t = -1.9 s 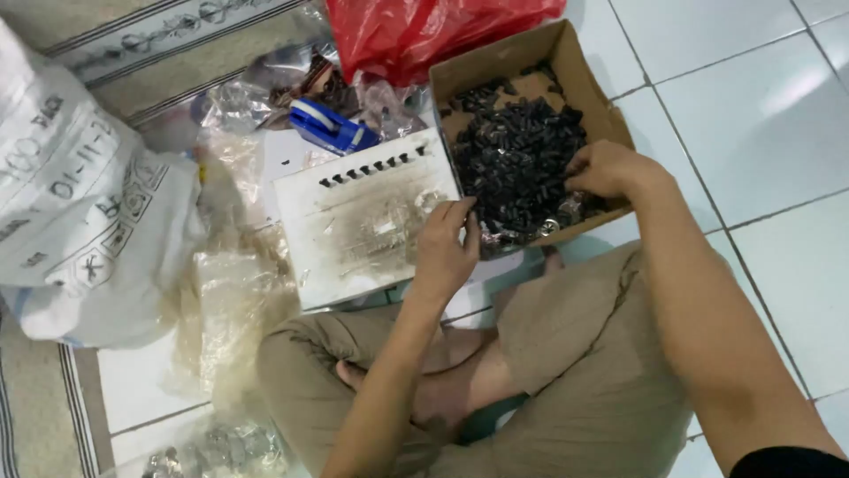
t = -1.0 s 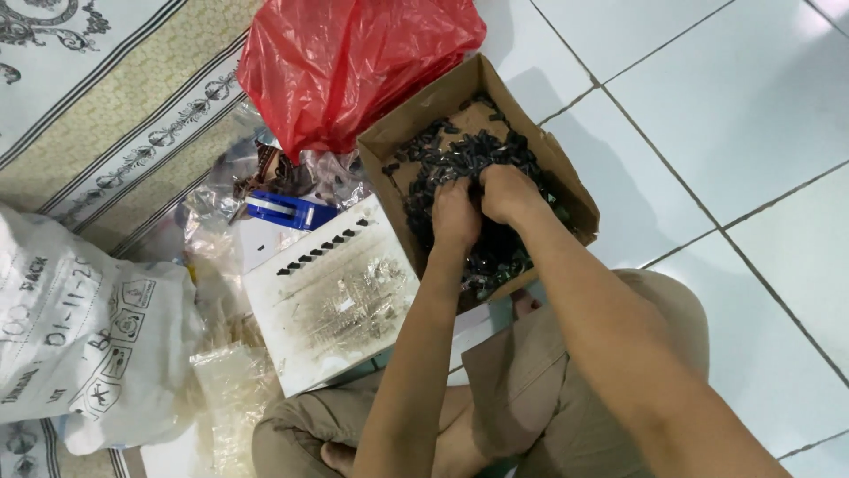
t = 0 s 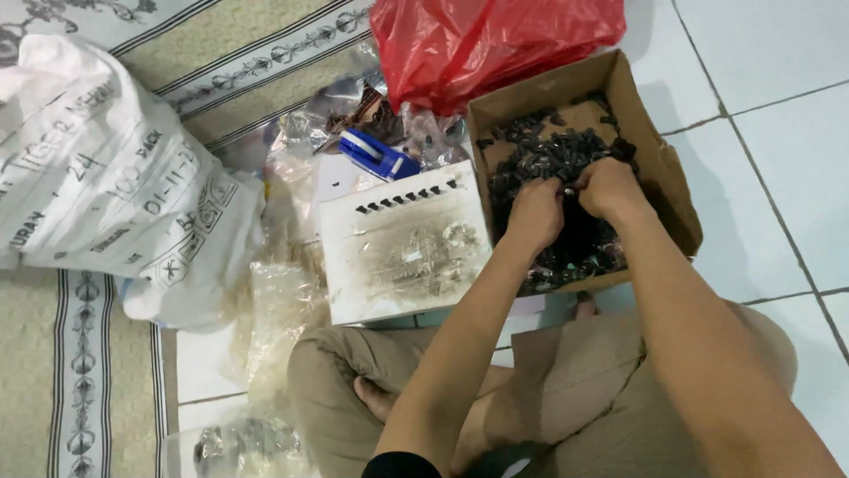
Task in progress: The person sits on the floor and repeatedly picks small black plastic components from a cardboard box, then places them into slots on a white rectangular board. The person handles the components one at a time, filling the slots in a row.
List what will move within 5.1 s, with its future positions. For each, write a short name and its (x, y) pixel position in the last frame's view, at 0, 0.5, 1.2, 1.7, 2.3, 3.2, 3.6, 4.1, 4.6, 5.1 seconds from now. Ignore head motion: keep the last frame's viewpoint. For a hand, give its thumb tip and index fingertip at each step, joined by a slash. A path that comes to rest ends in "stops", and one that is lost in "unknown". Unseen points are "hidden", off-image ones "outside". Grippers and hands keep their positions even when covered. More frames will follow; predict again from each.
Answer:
small black plastic component: hidden hidden (506, 206) (464, 251) (411, 228) (376, 236) (364, 230) (350, 205) (360, 206) (358, 209)
left hand: (554, 198)/(556, 195) (548, 208)/(550, 217) (443, 259)/(447, 247) (425, 256)/(429, 246) (397, 242)/(398, 230) (376, 240)/(372, 230) (364, 237)/(361, 224) (349, 239)/(338, 220) (359, 235)/(346, 215) (348, 231)/(339, 215)
right hand: (586, 191)/(579, 189) (573, 189)/(573, 182) (515, 212)/(511, 201) (471, 252)/(465, 243) (421, 229)/(415, 218) (386, 238)/(379, 230) (371, 237)/(368, 223) (360, 203)/(352, 198) (370, 207)/(363, 202) (355, 203)/(343, 186)

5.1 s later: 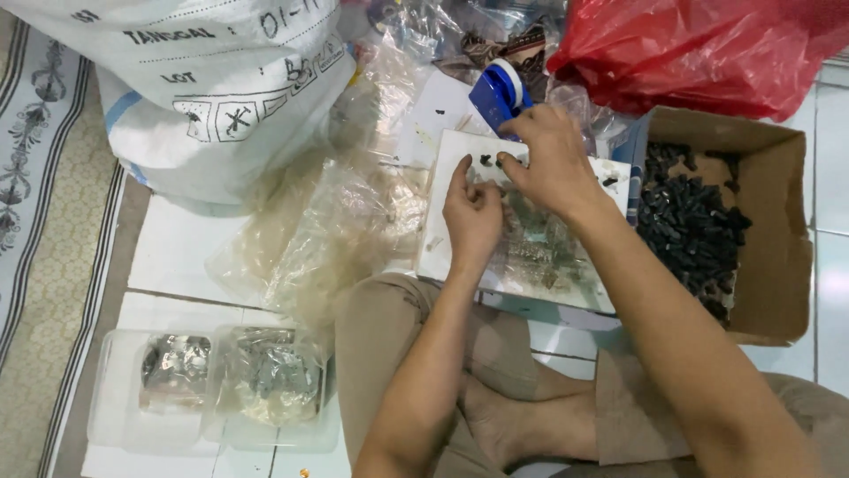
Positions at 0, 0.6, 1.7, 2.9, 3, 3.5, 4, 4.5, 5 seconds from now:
left hand: (486, 187)/(469, 161) (654, 289)/(663, 280) (661, 224)/(661, 217) (646, 246)/(653, 227) (648, 245)/(654, 223) (657, 249)/(654, 224) (654, 252)/(651, 230) (659, 244)/(655, 238) (693, 239)/(692, 230)
right hand: (502, 159)/(501, 135) (728, 266)/(732, 254) (696, 245)/(682, 245) (708, 243)/(690, 232) (708, 245)/(686, 237) (666, 232)/(665, 235) (661, 232)/(662, 237) (689, 226)/(688, 219) (732, 222)/(733, 210)

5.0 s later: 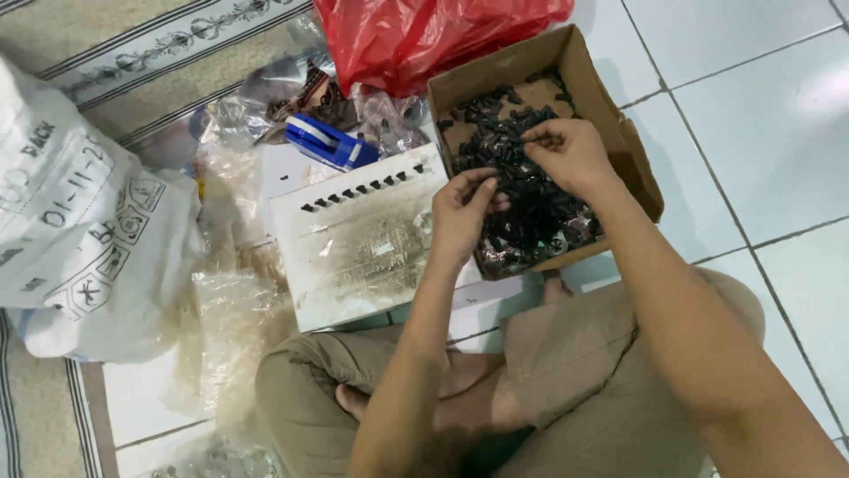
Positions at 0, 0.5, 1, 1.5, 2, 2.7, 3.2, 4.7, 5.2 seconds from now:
small black plastic component: (521, 139) (425, 245) (417, 253) (416, 261) (418, 267) (419, 257) (415, 254) (310, 214) (308, 212)
left hand: (490, 183)/(494, 173) (412, 264)/(414, 251) (411, 258)/(409, 245) (414, 260)/(412, 249) (419, 269)/(418, 255) (411, 256)/(409, 248) (410, 259)/(406, 247) (317, 250)/(295, 228) (324, 248)/(300, 226)
right hand: (527, 147)/(525, 135) (429, 247)/(427, 232) (423, 251)/(416, 242) (421, 261)/(413, 257) (424, 268)/(414, 267) (427, 258)/(424, 251) (428, 254)/(423, 250) (316, 212)/(310, 205) (316, 217)/(305, 207)

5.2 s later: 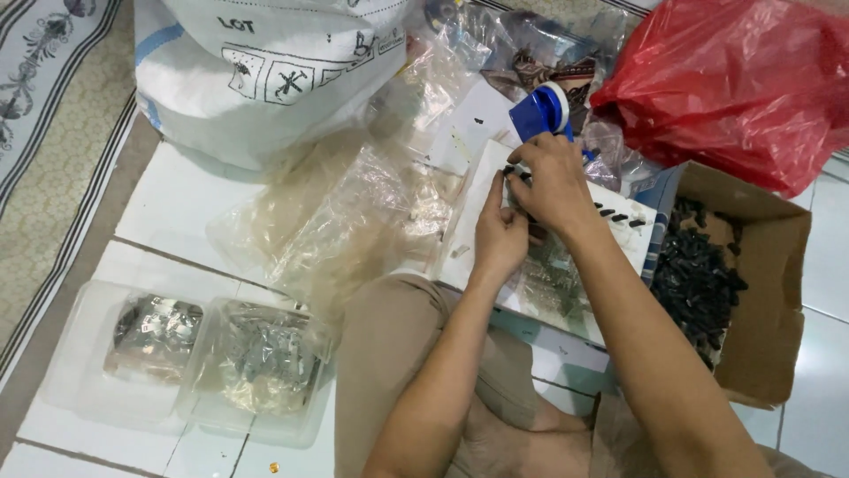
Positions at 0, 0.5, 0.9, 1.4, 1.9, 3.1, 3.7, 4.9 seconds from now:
left hand: (516, 216)/(497, 177) (535, 206)/(494, 172) (675, 308)/(693, 294) (692, 363)/(691, 345) (680, 337)/(681, 331) (696, 344)/(692, 337) (677, 468)/(676, 446) (678, 273)/(677, 261)
right hand: (512, 180)/(514, 164) (583, 198)/(595, 176) (721, 327)/(730, 312) (695, 336)/(692, 323) (681, 329)/(670, 327) (702, 342)/(699, 332) (771, 378)/(754, 360) (724, 274)/(722, 259)

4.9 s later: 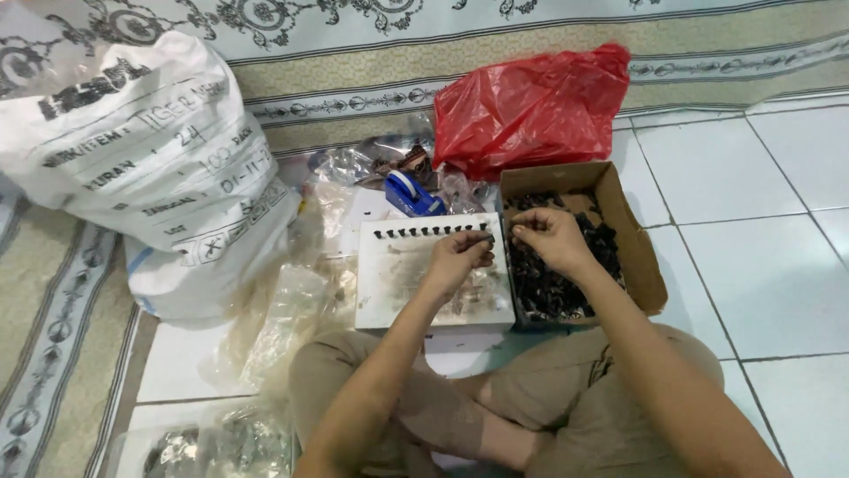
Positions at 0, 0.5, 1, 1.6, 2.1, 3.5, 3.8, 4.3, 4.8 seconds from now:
small black plastic component: (511, 238) (497, 227) (487, 225) (487, 234) (493, 237) (485, 242) stops
left hand: (488, 244)/(490, 236) (476, 230)/(479, 225) (478, 225)/(484, 224) (481, 232)/(485, 229) (476, 236)/(480, 231) (482, 256)/(475, 239) (482, 255)/(474, 238) (516, 257)/(521, 249) (591, 256)/(585, 250)
right hand: (515, 229)/(512, 220) (500, 227)/(501, 218) (494, 223)/(492, 216) (490, 236)/(486, 228) (495, 237)/(493, 226) (491, 243)/(487, 237) (490, 244)/(487, 234) (548, 238)/(549, 230) (607, 263)/(603, 258)

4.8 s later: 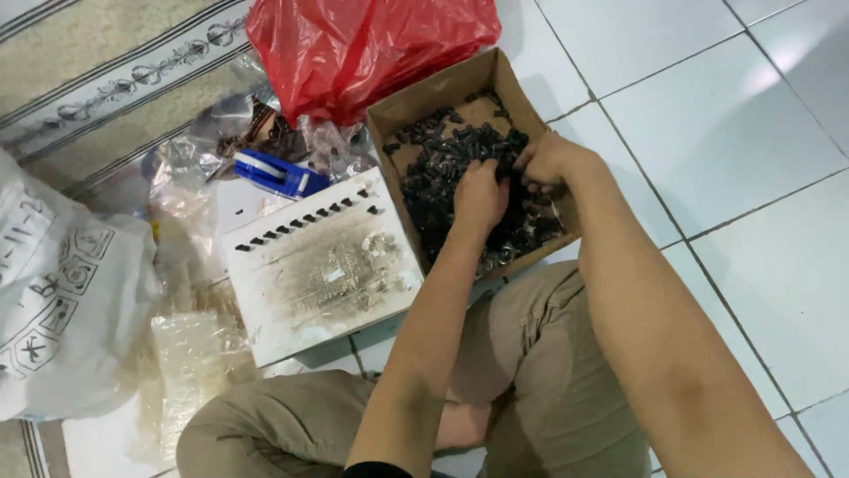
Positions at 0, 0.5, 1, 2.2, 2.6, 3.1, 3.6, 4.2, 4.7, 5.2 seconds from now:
small black plastic component: hidden hidden hidden hidden hidden (429, 171) (339, 210) (330, 207) (333, 216) (322, 194)
left hand: (503, 180)/(495, 173) (482, 175)/(484, 172) (449, 177)/(451, 175) (449, 205)/(459, 200) (445, 206)/(457, 200) (412, 201)/(416, 183) (320, 229)/(326, 217) (317, 220)/(322, 209) (317, 218)/(324, 209) (316, 204)/(316, 191)
right hand: (523, 183)/(520, 174) (518, 168)/(512, 165) (496, 176)/(496, 176) (485, 173)/(485, 179) (484, 168)/(483, 178) (428, 162)/(430, 160) (345, 211)/(342, 207) (338, 204)/(338, 199) (346, 214)/(341, 212) (329, 197)/(323, 183)

